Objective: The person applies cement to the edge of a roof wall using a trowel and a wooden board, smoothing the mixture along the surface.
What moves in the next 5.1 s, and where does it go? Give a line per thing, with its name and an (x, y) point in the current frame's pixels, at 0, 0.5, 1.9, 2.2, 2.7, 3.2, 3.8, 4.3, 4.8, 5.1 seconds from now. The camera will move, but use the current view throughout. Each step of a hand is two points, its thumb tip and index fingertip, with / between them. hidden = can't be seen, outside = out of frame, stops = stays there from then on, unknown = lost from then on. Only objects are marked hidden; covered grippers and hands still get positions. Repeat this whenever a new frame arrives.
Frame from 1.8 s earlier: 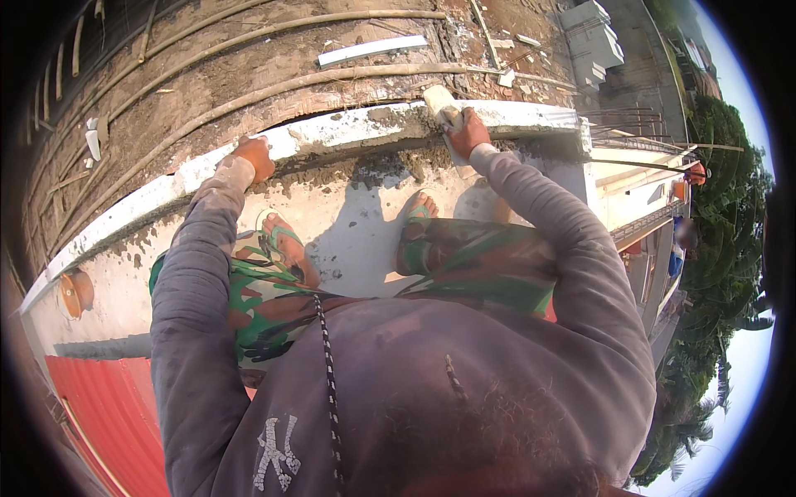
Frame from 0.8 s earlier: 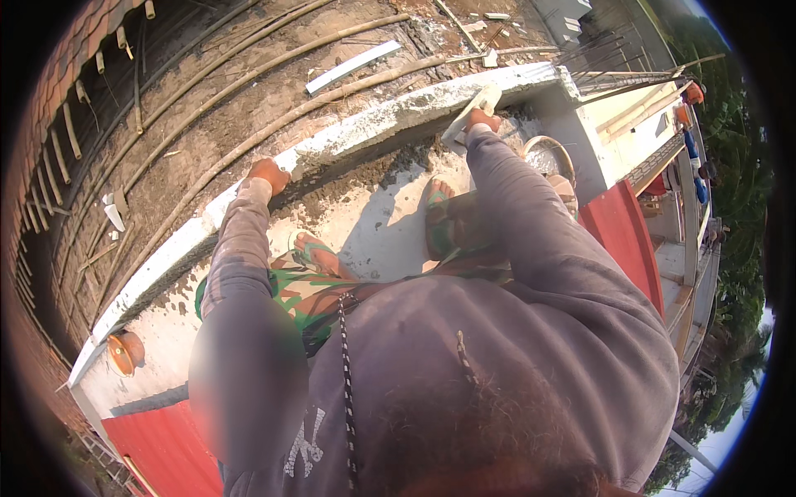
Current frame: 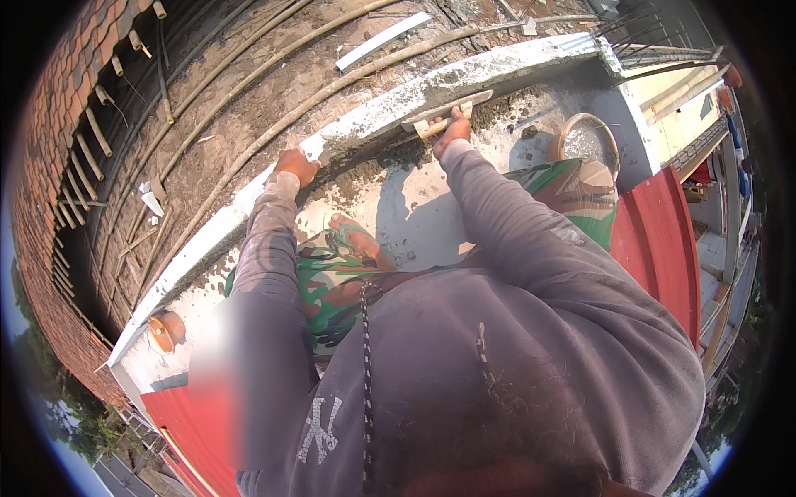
wooden plastering float: (446, 114) (413, 131) (361, 170) (422, 135) (371, 173) (386, 185) (441, 133) (459, 126) (446, 127) (419, 138)
left hand: (319, 165)/(299, 160) (318, 166)/(298, 162) (315, 174)/(297, 166) (321, 171)/(302, 164) (321, 172)/(303, 168) (318, 168)/(305, 164) (239, 206)/(230, 180) (253, 294)/(223, 285) stops
right hand: (446, 111)/(443, 113) (415, 128)/(416, 128) (375, 162)/(381, 166) (435, 131)/(429, 133) (382, 161)/(382, 169) (392, 175)/(389, 185) (450, 145)/(445, 137) (462, 138)/(456, 127) (455, 138)/(445, 130) (433, 150)/(420, 140)

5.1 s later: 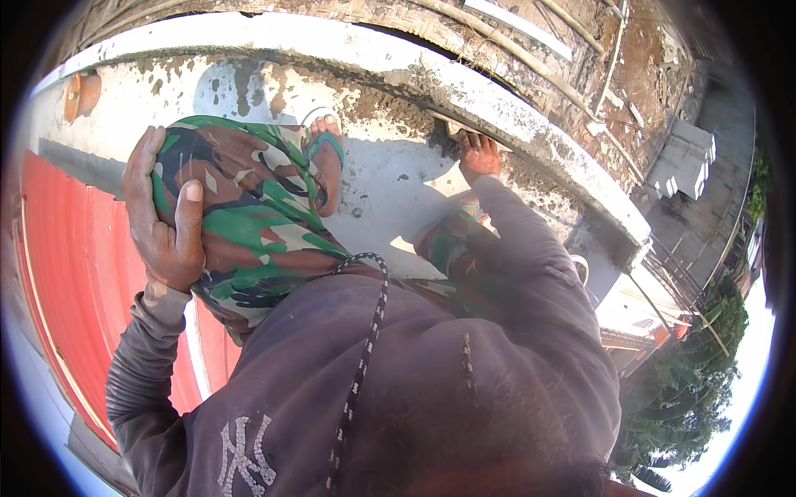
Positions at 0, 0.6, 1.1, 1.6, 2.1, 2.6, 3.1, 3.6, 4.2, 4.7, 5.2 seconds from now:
wooden plastering float: (469, 130) (476, 136) (454, 123) (443, 121) (411, 107) (448, 123) (429, 122) (484, 148) (518, 163) (552, 230) (579, 228)
right hand: (468, 152)/(467, 133) (471, 150)/(469, 133) (457, 146)/(453, 128) (440, 139)/(439, 121) (407, 124)/(405, 107) (445, 142)/(443, 122) (438, 147)/(438, 129) (485, 169)/(485, 150) (516, 186)/(517, 169) (542, 219)/(541, 225) (575, 217)/(575, 221)

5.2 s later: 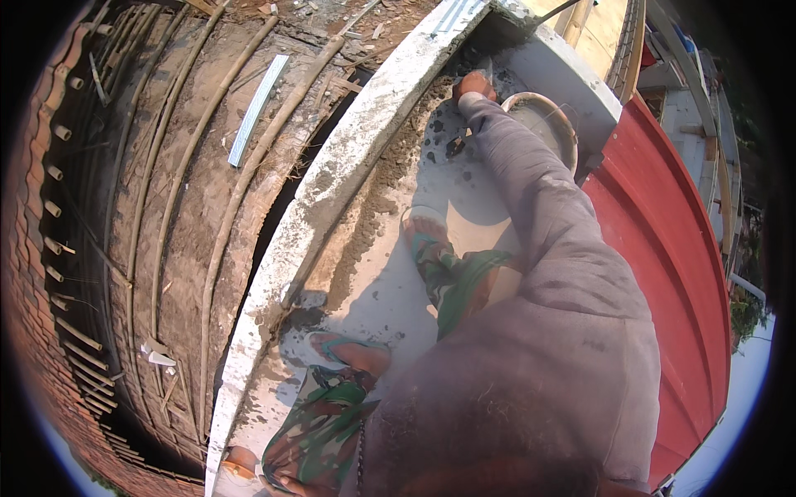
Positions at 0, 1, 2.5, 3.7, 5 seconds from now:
wooden plastering float: (473, 77) (460, 76) (423, 138) (427, 151) (333, 322)
right hand: (457, 83)/(463, 81) (460, 99)/(466, 96) (432, 158)/(439, 147) (419, 161)/(429, 160) (334, 334)/(335, 317)

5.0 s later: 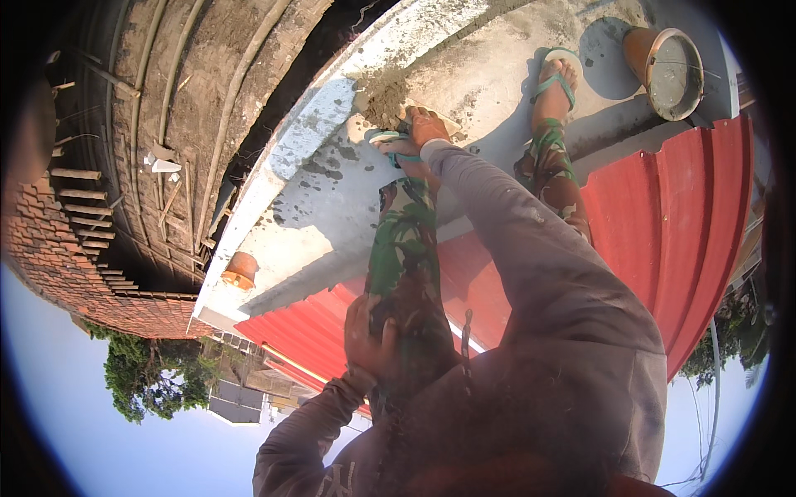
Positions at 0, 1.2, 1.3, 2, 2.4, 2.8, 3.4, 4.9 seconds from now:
wooden plastering float: (417, 116) (485, 86) (484, 88) outside (476, 14) (480, 7) stops
left hand: (389, 320)/(377, 300) (407, 322)/(395, 303) (408, 321)/(396, 302) (442, 304)/(426, 286) (450, 303)/(432, 286) (458, 299)/(429, 282) (395, 324)/(396, 309) (247, 293)/(245, 291)
right hand: (412, 129)/(417, 111) (475, 107)/(492, 105) (477, 106)/(494, 105) outside (468, 7)/(477, 18) (532, 45)/(506, 10) (639, 111)/(640, 96) (332, 356)/(336, 358)

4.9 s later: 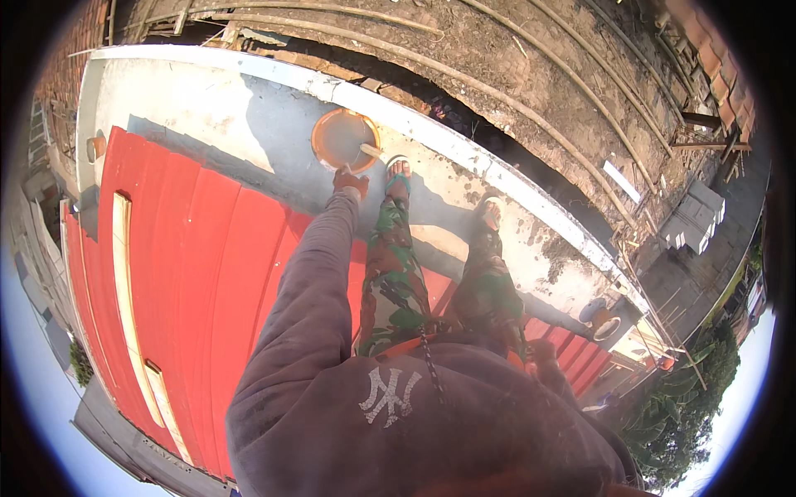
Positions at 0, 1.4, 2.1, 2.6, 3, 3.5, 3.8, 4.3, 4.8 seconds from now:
orange water bucket with brush: (346, 142) (592, 265) (637, 362) (649, 323) (643, 314) (646, 329) stops
left hand: (365, 177)/(344, 164) (617, 316)/(611, 314) (651, 390)/(648, 389) (664, 350)/(663, 348) (662, 344)/(660, 341) (666, 357)/(663, 353) stops
right hand: (533, 340)/(529, 344) (560, 364)/(557, 360) (625, 343)/(627, 341) (666, 339)/(666, 337) (671, 332)/(669, 328) (648, 334)/(642, 332) (659, 331)/(655, 337) (661, 325)/(658, 325) (637, 320)/(631, 322)

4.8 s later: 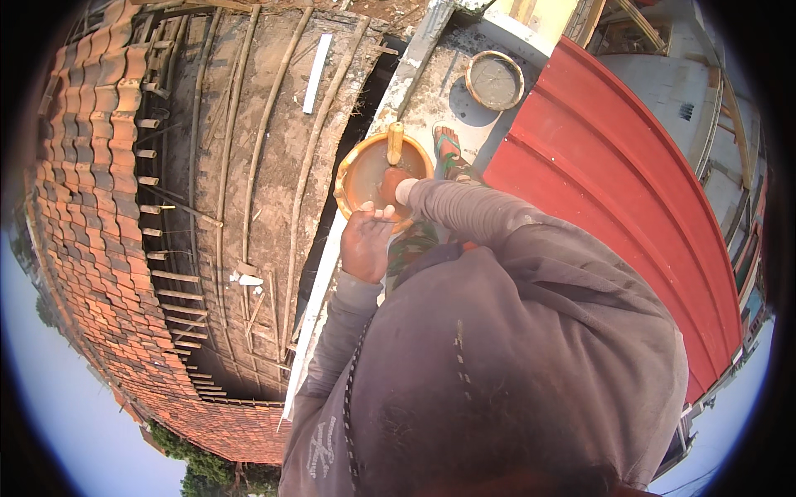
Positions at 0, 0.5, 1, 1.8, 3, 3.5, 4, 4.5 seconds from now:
orange water bucket with brush: (384, 181) (364, 200) (362, 225) (372, 206) (391, 182) (395, 183) (417, 162) (408, 186)
left hand: (363, 213)/(370, 209) (346, 222)/(351, 218) (343, 244)/(349, 239) (350, 225)/(357, 223) (376, 207)/(380, 202) (388, 204)/(390, 199) (402, 194)/(405, 189) (399, 207)/(402, 205)
right hand: (380, 190)/(388, 195) (378, 106)/(384, 113) (367, 178)/(370, 180) (379, 114)/(383, 115) (413, 40)/(415, 47) (399, 145)/(400, 149) (399, 163)/(408, 173) (435, 29)/(430, 21)

